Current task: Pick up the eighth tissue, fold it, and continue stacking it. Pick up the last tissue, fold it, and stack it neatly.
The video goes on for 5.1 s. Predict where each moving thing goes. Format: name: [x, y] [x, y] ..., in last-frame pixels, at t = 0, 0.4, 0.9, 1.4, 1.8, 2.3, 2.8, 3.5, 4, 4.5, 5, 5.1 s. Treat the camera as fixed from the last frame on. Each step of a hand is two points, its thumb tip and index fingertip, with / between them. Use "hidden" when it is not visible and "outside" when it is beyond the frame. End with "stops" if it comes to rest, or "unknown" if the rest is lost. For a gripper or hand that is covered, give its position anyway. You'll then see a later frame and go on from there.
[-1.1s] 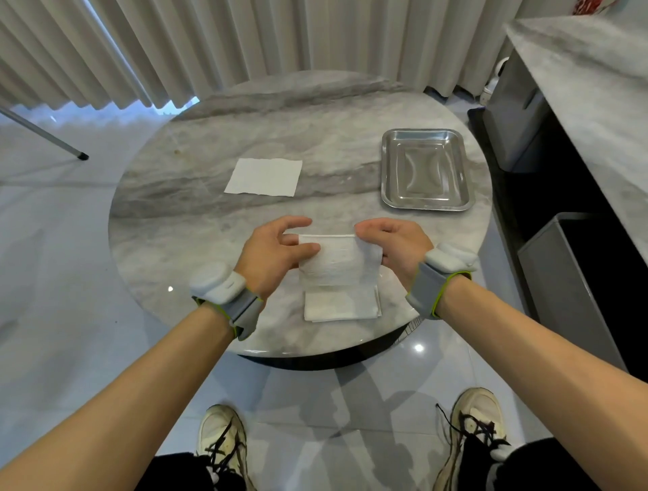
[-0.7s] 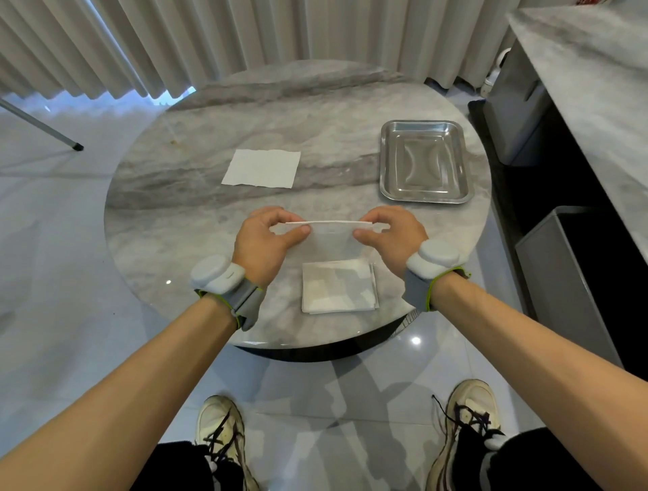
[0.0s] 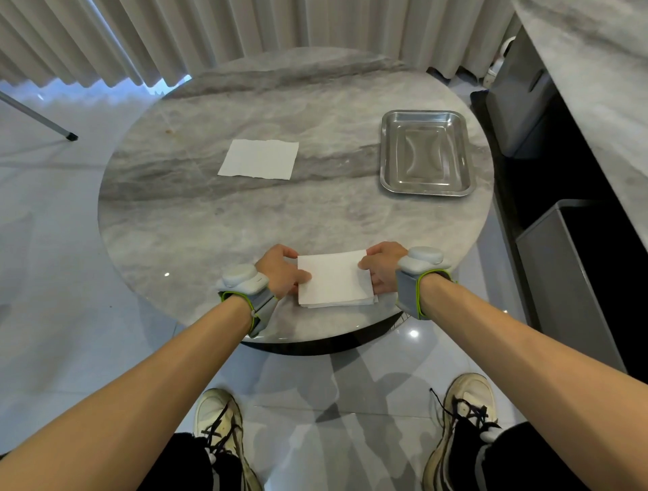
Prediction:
white tissue: [259, 159] [259, 159] [259, 159] [264, 155] [267, 183] [322, 194] [341, 239] [334, 242] [335, 278] [337, 279] hidden hidden
left hand: [310, 278]/[297, 259] [308, 267]/[297, 261] [290, 244]/[281, 237] [268, 188]/[262, 179] [267, 190]/[263, 198] [299, 195]/[300, 200] [315, 208]/[304, 202] [305, 224]/[301, 228] [308, 266]/[304, 257] [319, 272]/[299, 244] [327, 281]/[316, 250] [327, 283]/[317, 255]
right hand: [358, 267]/[361, 269] [372, 245]/[375, 252] [376, 236]/[375, 241] [387, 222]/[384, 221] [380, 225]/[378, 226] [357, 189]/[356, 194] [369, 215]/[365, 215] [353, 224]/[360, 231] [361, 271]/[364, 252] [357, 266]/[373, 241] [351, 279]/[364, 248] [350, 282]/[363, 251]

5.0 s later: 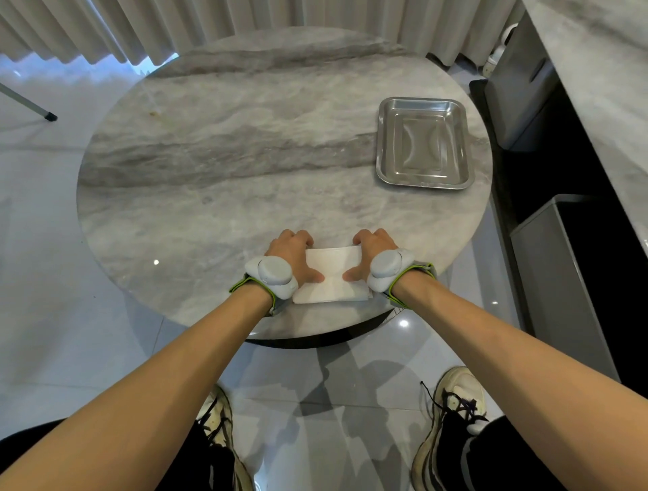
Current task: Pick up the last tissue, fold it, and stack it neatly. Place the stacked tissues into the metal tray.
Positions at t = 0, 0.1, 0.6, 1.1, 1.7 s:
stack of folded white tissues: [332, 274] [331, 277] [332, 256] [402, 167] [424, 136]
left hand: [320, 276]/[309, 243] [319, 278]/[309, 248] [309, 242]/[296, 224] [389, 157]/[366, 134] [406, 134]/[392, 121]
right hand: [345, 274]/[358, 242] [343, 277]/[358, 245] [349, 246]/[365, 220] [415, 169]/[427, 144] [441, 133]/[440, 126]

